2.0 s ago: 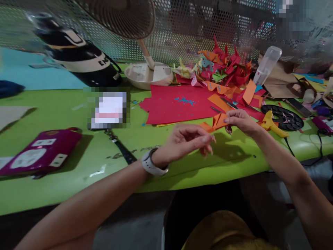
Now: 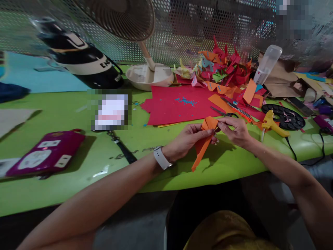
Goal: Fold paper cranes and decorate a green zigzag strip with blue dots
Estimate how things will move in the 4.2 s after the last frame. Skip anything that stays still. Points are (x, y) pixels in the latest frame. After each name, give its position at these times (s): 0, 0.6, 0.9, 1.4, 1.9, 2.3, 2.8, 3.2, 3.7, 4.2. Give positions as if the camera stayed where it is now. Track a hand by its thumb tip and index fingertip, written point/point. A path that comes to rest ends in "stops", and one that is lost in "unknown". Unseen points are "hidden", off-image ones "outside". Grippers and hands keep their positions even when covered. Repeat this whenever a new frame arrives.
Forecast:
right hand: (217, 124)/(212, 126) (213, 124)/(213, 130) (214, 124)/(213, 132) (216, 122)/(214, 128) (217, 123)/(214, 124) (217, 124)/(211, 119) (217, 123)/(212, 120) (218, 123)/(212, 123) (219, 119)/(218, 128) (215, 121)/(221, 127)

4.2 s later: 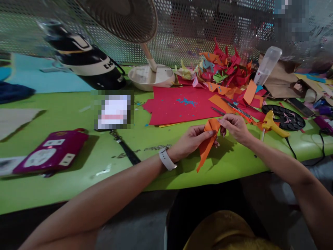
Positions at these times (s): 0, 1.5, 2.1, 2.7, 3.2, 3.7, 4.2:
orange paper crane: (209, 136) (201, 121) (200, 120) (200, 120) (201, 120) stops
left hand: (218, 133)/(217, 135) (206, 119)/(207, 118) (207, 119)/(206, 119) (207, 119)/(206, 119) (209, 124)/(209, 123) (208, 127)/(207, 127) (209, 128)/(208, 127)
right hand: (216, 121)/(221, 127) (212, 134)/(206, 134) (212, 132)/(210, 132) (212, 128)/(214, 130) (212, 124)/(218, 127) stops

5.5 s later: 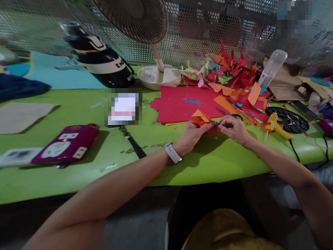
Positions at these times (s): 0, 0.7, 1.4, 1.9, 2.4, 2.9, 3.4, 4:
left hand: (215, 124)/(213, 125) (216, 123)/(212, 123) (214, 121)/(211, 120) (214, 121)/(211, 121) (212, 118)/(208, 118) (211, 117)/(208, 118) (214, 122)/(212, 123) (216, 125)/(214, 126)
right hand: (216, 127)/(220, 131) (216, 125)/(219, 129) (214, 127)/(217, 129) (214, 128)/(217, 131) (213, 127)/(216, 130) (212, 130)/(217, 131) (214, 130)/(218, 131) (212, 134)/(218, 135)

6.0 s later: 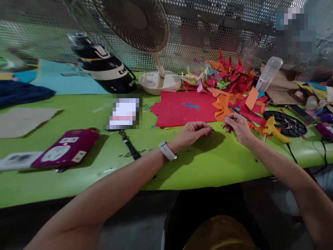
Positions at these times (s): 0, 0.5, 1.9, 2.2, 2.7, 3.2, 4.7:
orange paper crane: (222, 108) (219, 111) (216, 115) (217, 116) (217, 114) (216, 122) (219, 120)
left hand: (213, 129)/(211, 133) (215, 129)/(212, 133) (215, 133)/(213, 136) (215, 133)/(213, 136) (215, 134)/(215, 134) (216, 137)/(215, 140) (208, 124)/(206, 130)
right hand: (223, 117)/(227, 121) (215, 127)/(219, 127) (215, 124)/(219, 129) (215, 123)/(219, 128) (215, 125)/(218, 128) (218, 122)/(221, 131) (233, 114)/(232, 123)

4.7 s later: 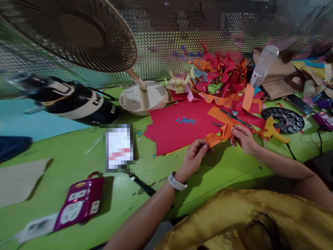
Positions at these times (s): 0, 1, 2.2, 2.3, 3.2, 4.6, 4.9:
stack of red paper sheets: (183, 125) (183, 125) (183, 125) (183, 125) (184, 122) (184, 118) (184, 118)
left hand: (210, 145)/(208, 147) (191, 135)/(192, 134) (211, 156)/(205, 136) (210, 157)/(204, 137) (192, 140)/(192, 131) (184, 135)/(187, 125) (185, 133)/(186, 124)
right hand: (232, 129)/(232, 134) (221, 144)/(219, 143) (223, 144)/(220, 126) (225, 139)/(225, 123) (216, 132)/(215, 128) (213, 130)/(212, 130) (206, 131)/(207, 131)

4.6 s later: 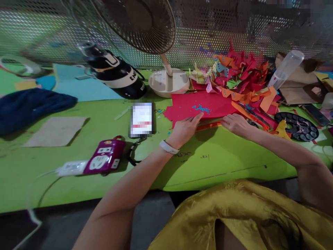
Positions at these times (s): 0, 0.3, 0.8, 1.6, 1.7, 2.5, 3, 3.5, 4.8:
green paper sheet: hidden hidden hidden hidden hidden hidden (206, 122) (215, 125) (197, 146)
left hand: (197, 122)/(201, 114) (198, 120)/(200, 113) (197, 120)/(198, 118) (202, 125)/(202, 121) (201, 123)/(202, 119) (201, 123)/(201, 119) (202, 127)/(200, 118) (203, 133)/(200, 120) unknown
right hand: (225, 123)/(222, 124) (218, 122)/(218, 123) (218, 122)/(217, 123) (220, 125)/(218, 121) (220, 125)/(217, 120) (215, 119)/(214, 121) (215, 119)/(218, 120) (232, 126)/(232, 128) (246, 142)/(237, 129)

